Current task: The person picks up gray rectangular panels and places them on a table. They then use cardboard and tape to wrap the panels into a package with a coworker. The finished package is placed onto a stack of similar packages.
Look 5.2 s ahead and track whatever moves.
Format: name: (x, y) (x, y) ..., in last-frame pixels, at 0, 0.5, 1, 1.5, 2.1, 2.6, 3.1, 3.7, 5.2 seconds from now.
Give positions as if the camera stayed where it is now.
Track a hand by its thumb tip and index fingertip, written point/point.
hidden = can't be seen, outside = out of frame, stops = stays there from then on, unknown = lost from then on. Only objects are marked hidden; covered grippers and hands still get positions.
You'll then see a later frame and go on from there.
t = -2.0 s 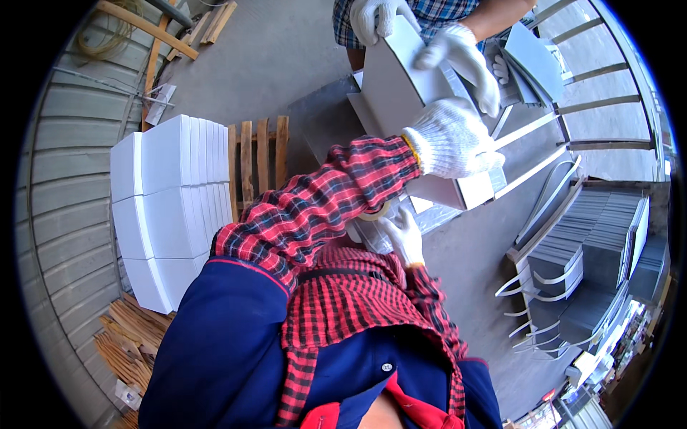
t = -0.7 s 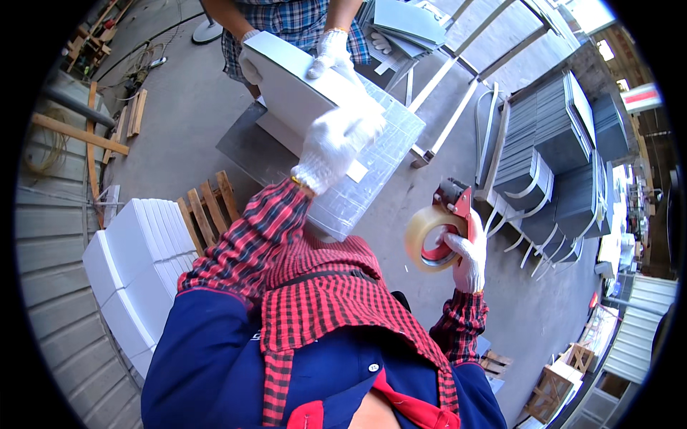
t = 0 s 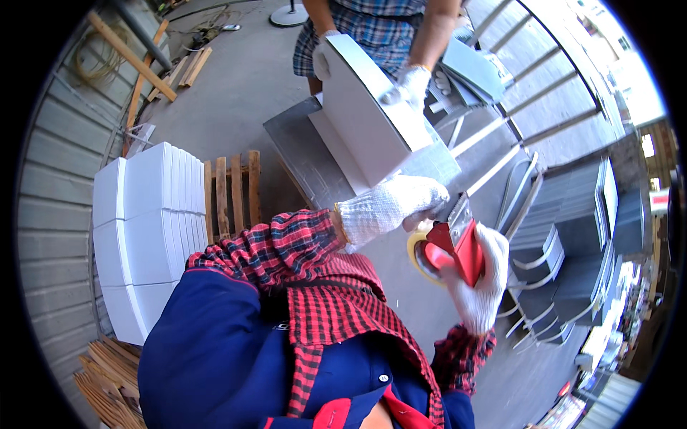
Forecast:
white cardboard box of panels: (367, 113) (367, 113) (367, 113) (367, 113) (367, 119) (368, 125) (364, 128) (368, 124) (369, 138)
red tape dispenser: (448, 245) (408, 127) (388, 97) (393, 102) (443, 217) (428, 203) (377, 236) (355, 231) (356, 228)
left hand: (437, 189)/(445, 202) (321, 25)/(320, 31) (334, 73)/(337, 69) (306, 126)/(307, 126) (388, 138)/(428, 129) (410, 166)/(429, 139) (409, 165)/(424, 152) (411, 183)/(418, 169) (353, 176)/(349, 170)
right hand: (447, 267)/(478, 231) (429, 159)/(432, 116) (405, 124)/(405, 91) (408, 134)/(408, 97) (453, 249)/(453, 211) (436, 226)/(436, 201) (379, 242)/(372, 228) (372, 218)/(372, 206) (443, 140)/(436, 140)

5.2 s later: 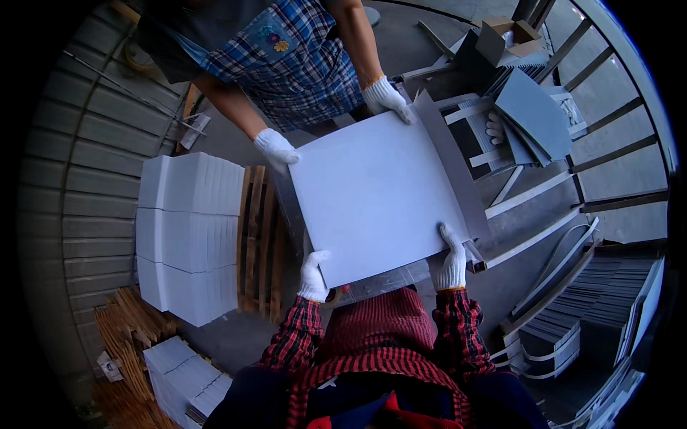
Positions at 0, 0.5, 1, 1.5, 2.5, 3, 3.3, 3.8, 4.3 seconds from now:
white cardboard box of panels: (374, 198) (392, 168) (353, 179) (349, 179) (332, 186) (340, 208) (357, 214) (356, 235) (362, 244)
red tape dispenser: (334, 294) (334, 294) (334, 294) (334, 294) (334, 294) (334, 294) (330, 290) (367, 309) (433, 366)
left hand: (324, 253)/(331, 239) (369, 269)/(369, 257) (318, 209)/(326, 193) (325, 204)/(308, 171) (362, 213)/(367, 190) (383, 227)/(388, 218) (393, 220)/(399, 216) (373, 211)/(383, 200) (364, 202)/(377, 189)
right hand: (444, 228)/(441, 221) (391, 268)/(421, 250) (375, 282)/(396, 245) (369, 240)/(382, 228) (364, 265)/(365, 233) (368, 305)/(381, 291) (337, 285)/(353, 267) (376, 310)/(375, 303) (447, 373)/(462, 338)

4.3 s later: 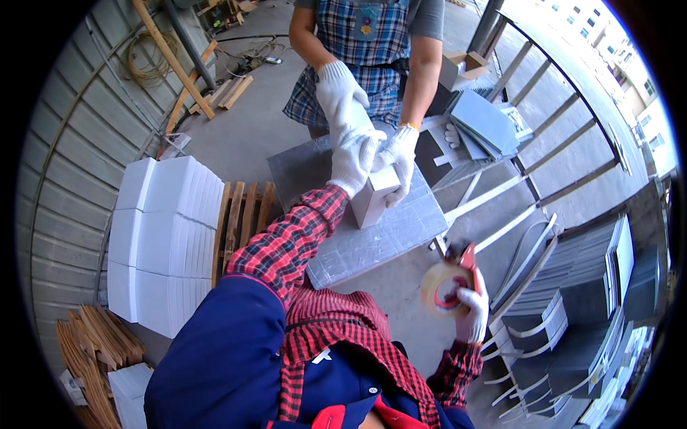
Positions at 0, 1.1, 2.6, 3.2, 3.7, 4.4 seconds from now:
white cardboard box of panels: (369, 184) (326, 123) (326, 123) (356, 158) (360, 167) (362, 161)
red tape dispenser: (451, 282) (342, 155) (324, 111) (376, 221) (388, 247) (323, 249)
left hand: (375, 142)/(381, 137) (346, 153)/(366, 147) (332, 109)/(333, 99) (358, 158)/(393, 146) (354, 204)/(393, 165) (373, 222)/(386, 201)
right hand: (464, 291)/(465, 263) (377, 209)/(397, 166) (357, 145)/(366, 121) (402, 271)/(408, 236) (401, 287)/(405, 260) (331, 256)/(337, 248)

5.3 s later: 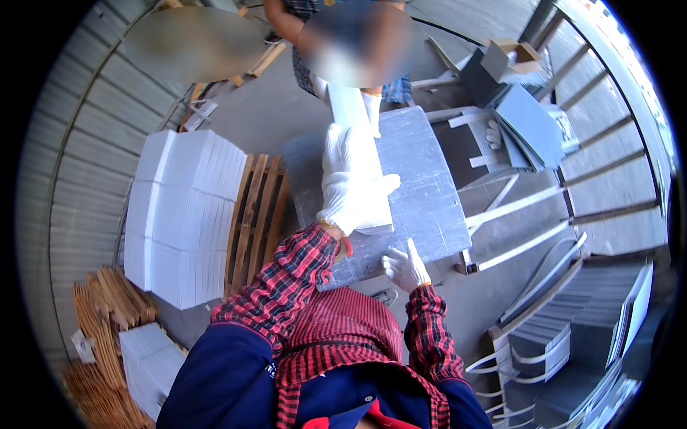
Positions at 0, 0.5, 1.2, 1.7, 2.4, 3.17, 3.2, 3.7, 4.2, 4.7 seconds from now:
white cardboard box of panels: (360, 161) (344, 165) (338, 190) (338, 231) (220, 282) (209, 267) (210, 267) (188, 267) (188, 263) (184, 261)
left hand: (387, 184)/(352, 133) (340, 198)/(303, 155) (313, 225)/(287, 201) (297, 271)/(295, 246) (196, 299)/(204, 286) (157, 283)/(155, 274) (154, 283)/(150, 275) (174, 289)/(184, 287) (168, 282)/(176, 282) (205, 340)/(210, 341)
right hand: (412, 239)/(389, 249) (398, 213)/(376, 210) (417, 217)/(412, 217) (423, 254)/(415, 247) (264, 318)/(262, 305) (222, 308)/(228, 305) (223, 309)/(231, 305) (219, 275)/(222, 274) (217, 275)/(226, 275) (238, 335)/(246, 338)

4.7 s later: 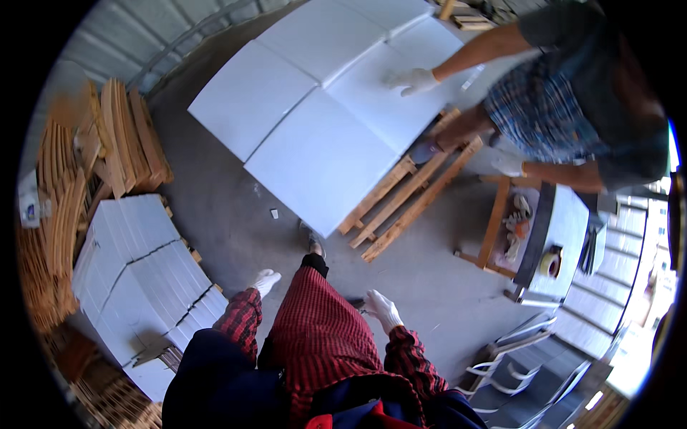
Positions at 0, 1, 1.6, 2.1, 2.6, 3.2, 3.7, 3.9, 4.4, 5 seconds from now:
loose white glove: hidden hidden outside outside outside outside outside outside (541, 413) (535, 402)
left hand: (279, 273)/(273, 272) (430, 324)/(424, 320) (482, 359)/(480, 350) (491, 366)/(487, 358) (510, 342)/(507, 336) (523, 336)/(519, 333) (556, 387)/(557, 390) (548, 390)/(546, 394) stops
right hand: (374, 291)/(367, 293) (390, 375)/(395, 370) (388, 385)/(386, 382) (469, 403)/(464, 400) (484, 380)/(483, 377) (516, 395)/(517, 393) outside outside (535, 417)/(533, 419) (538, 395)/(535, 398)

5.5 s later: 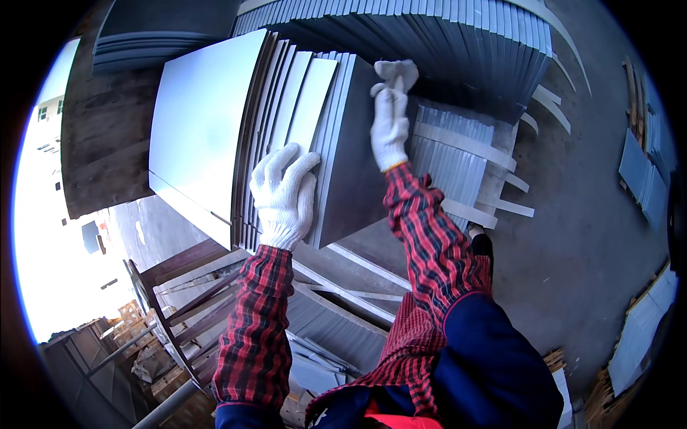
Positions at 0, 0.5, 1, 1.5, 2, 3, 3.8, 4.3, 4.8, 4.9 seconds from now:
loose white glove: (395, 75) (369, 173) (414, 134) (326, 202) (404, 148) outside hidden hidden hidden hidden
gray stone panel: (360, 156) (360, 156) (360, 156) (360, 156) (360, 156) (365, 171) (419, 158) (451, 355) (448, 400) (458, 390)
left hand: (307, 178)/(313, 159) (305, 179)/(311, 160) (309, 178)/(315, 159) (305, 179)/(309, 159) (307, 176)/(313, 158) (326, 177)/(318, 156) (399, 320)/(389, 309) (492, 366)/(491, 356) (485, 415)/(481, 401) (486, 413)/(488, 398)
right hand: (382, 95)/(377, 94) (354, 199)/(378, 162) (404, 143)/(412, 131) (312, 246)/(322, 211) (416, 140)/(407, 135) (364, 159)/(334, 158) (460, 137)/(443, 135) (455, 403)/(449, 385) outside/(428, 423) (433, 419)/(430, 407)

